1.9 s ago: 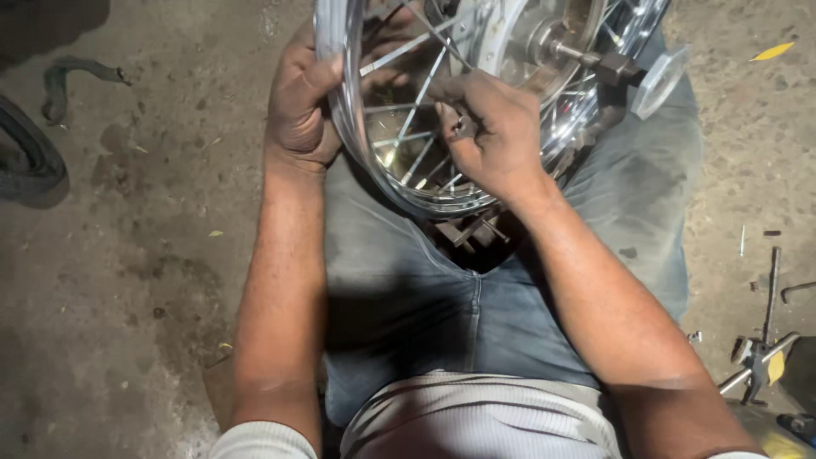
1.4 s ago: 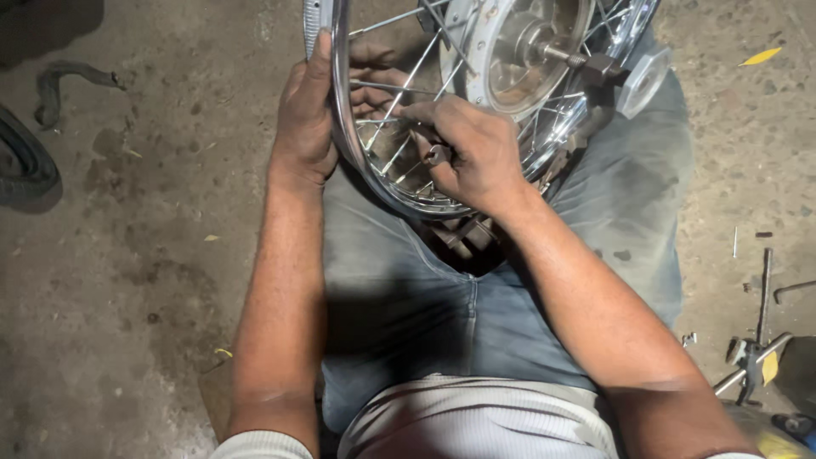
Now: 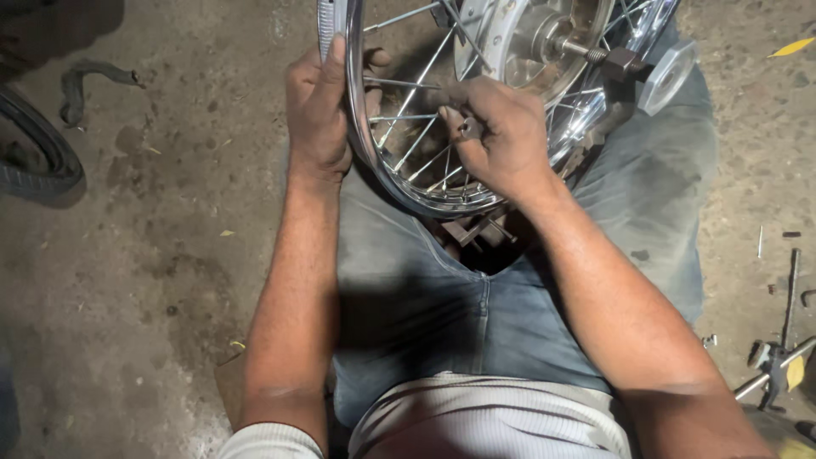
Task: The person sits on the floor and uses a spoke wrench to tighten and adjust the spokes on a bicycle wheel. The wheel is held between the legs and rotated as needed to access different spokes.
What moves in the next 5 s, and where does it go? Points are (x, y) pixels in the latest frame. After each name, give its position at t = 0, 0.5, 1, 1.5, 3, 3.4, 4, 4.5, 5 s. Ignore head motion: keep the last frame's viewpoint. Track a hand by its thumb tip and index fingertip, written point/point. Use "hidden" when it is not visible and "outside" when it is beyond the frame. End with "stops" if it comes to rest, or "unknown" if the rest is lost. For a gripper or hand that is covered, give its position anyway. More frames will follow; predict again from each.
chrome spoked wheel: (500, 51) (505, 50) (491, 49) (503, 54) (499, 56) (503, 60) (487, 58) (488, 62) (477, 57)
small metal spoke wrench: (468, 128) (490, 115) (416, 162) hidden (471, 134) (466, 144) (443, 154) (427, 145) (458, 125)
left hand: (335, 41)/(372, 60) (321, 56)/(332, 7) (319, 45)/(374, 40) (334, 43)/(388, 38) (330, 30)/(396, 53) (317, 42)/(392, 33) (316, 50)/(386, 16) (324, 43)/(388, 57) (309, 36)/(390, 49)
right hand: (447, 108)/(444, 96) (459, 91)/(457, 77) (393, 154)/(385, 119) (393, 139)/(393, 126) (435, 118)/(441, 107) (427, 126)/(424, 109) (406, 134)/(408, 105) (391, 130)/(388, 108) (411, 107)/(416, 93)

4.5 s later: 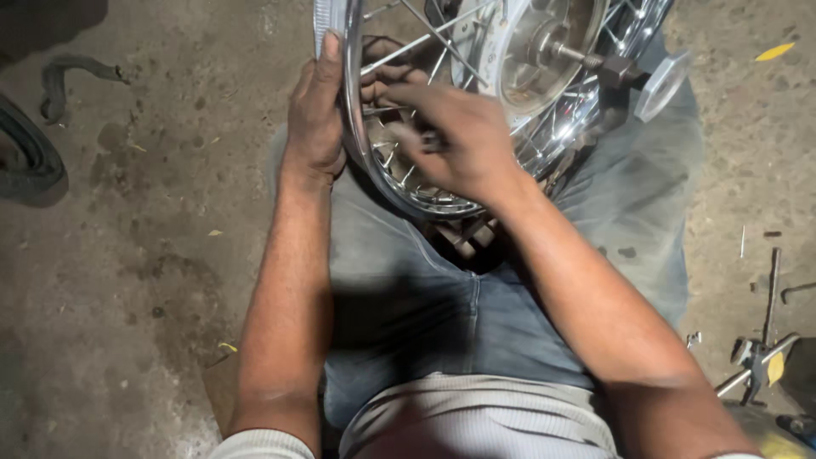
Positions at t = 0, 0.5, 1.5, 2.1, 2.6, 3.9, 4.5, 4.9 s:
small metal spoke wrench: (431, 140) (463, 119) (462, 130) (460, 133) (440, 146) (467, 131) (428, 157) (427, 143)
left hand: (325, 35)/(391, 49) (310, 27)/(393, 41) (329, 29)/(394, 54) (321, 39)/(372, 16) (281, 44)/(349, 24) (288, 26)/(379, 46) (302, 43)/(385, 38) (308, 35)/(382, 39)
right hand: (393, 125)/(391, 102) (414, 101)/(420, 86) (427, 107)/(430, 93) (414, 110)/(418, 87) (399, 125)/(408, 99) (427, 110)/(425, 95) (410, 135)/(400, 106) (402, 140)/(384, 109)

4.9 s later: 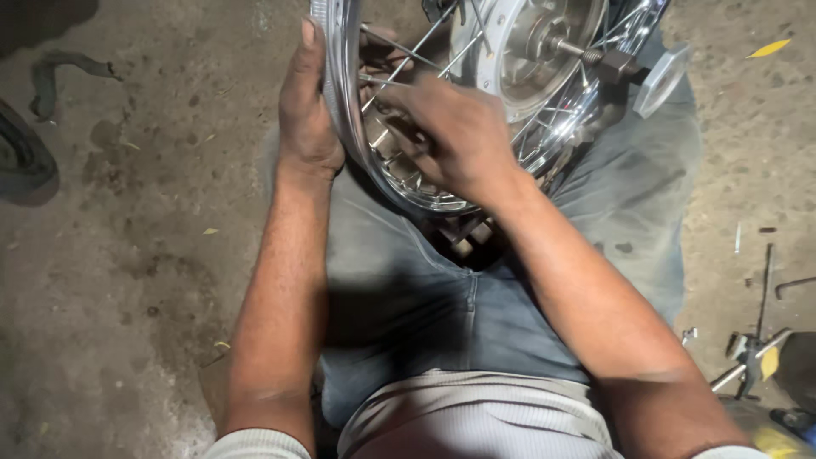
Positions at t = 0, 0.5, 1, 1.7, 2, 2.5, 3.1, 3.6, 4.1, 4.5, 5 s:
small metal spoke wrench: (422, 140) (413, 159) (459, 127) (454, 125) (441, 133) (448, 128) (454, 129) (445, 133) (442, 137) (452, 126) (462, 116)
left hand: (300, 31)/(376, 35) (290, 23)/(374, 45) (280, 27)/(378, 28) (287, 32)/(373, 22) (295, 31)/(377, 24) (300, 29)/(375, 23) (236, 37)/(348, 5) (246, 33)/(354, 18) (235, 31)/(356, 19) (215, 33)/(341, 21) (276, 10)/(372, 50)
right hand: (396, 137)/(378, 106) (391, 140)/(386, 120) (422, 100)/(425, 88) (417, 104)/(418, 88) (407, 112)/(409, 100) (412, 109)/(420, 97) (418, 106)/(420, 93) (409, 115)/(413, 102) (405, 115)/(411, 108) (410, 109)/(420, 100) (419, 90)/(430, 84)

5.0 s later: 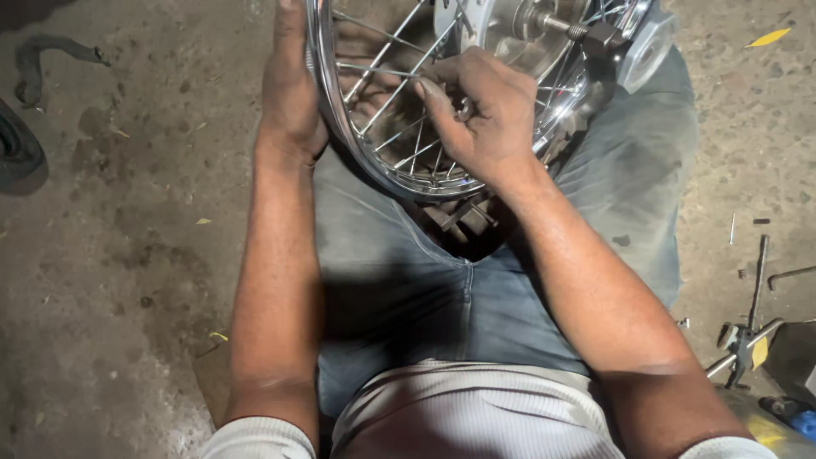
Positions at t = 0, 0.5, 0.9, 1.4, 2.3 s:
small metal spoke wrench: (465, 110) (435, 144) (378, 140) (460, 118) (406, 153)
left hand: outside/(374, 39) outside/(358, 6) (245, 8)/(371, 13) (235, 7)/(347, 11) (242, 27)/outside
right hand: (422, 81)/(433, 75) (394, 117)/(398, 105) (374, 131)/(378, 113) (425, 97)/(434, 83) (387, 130)/(377, 105)

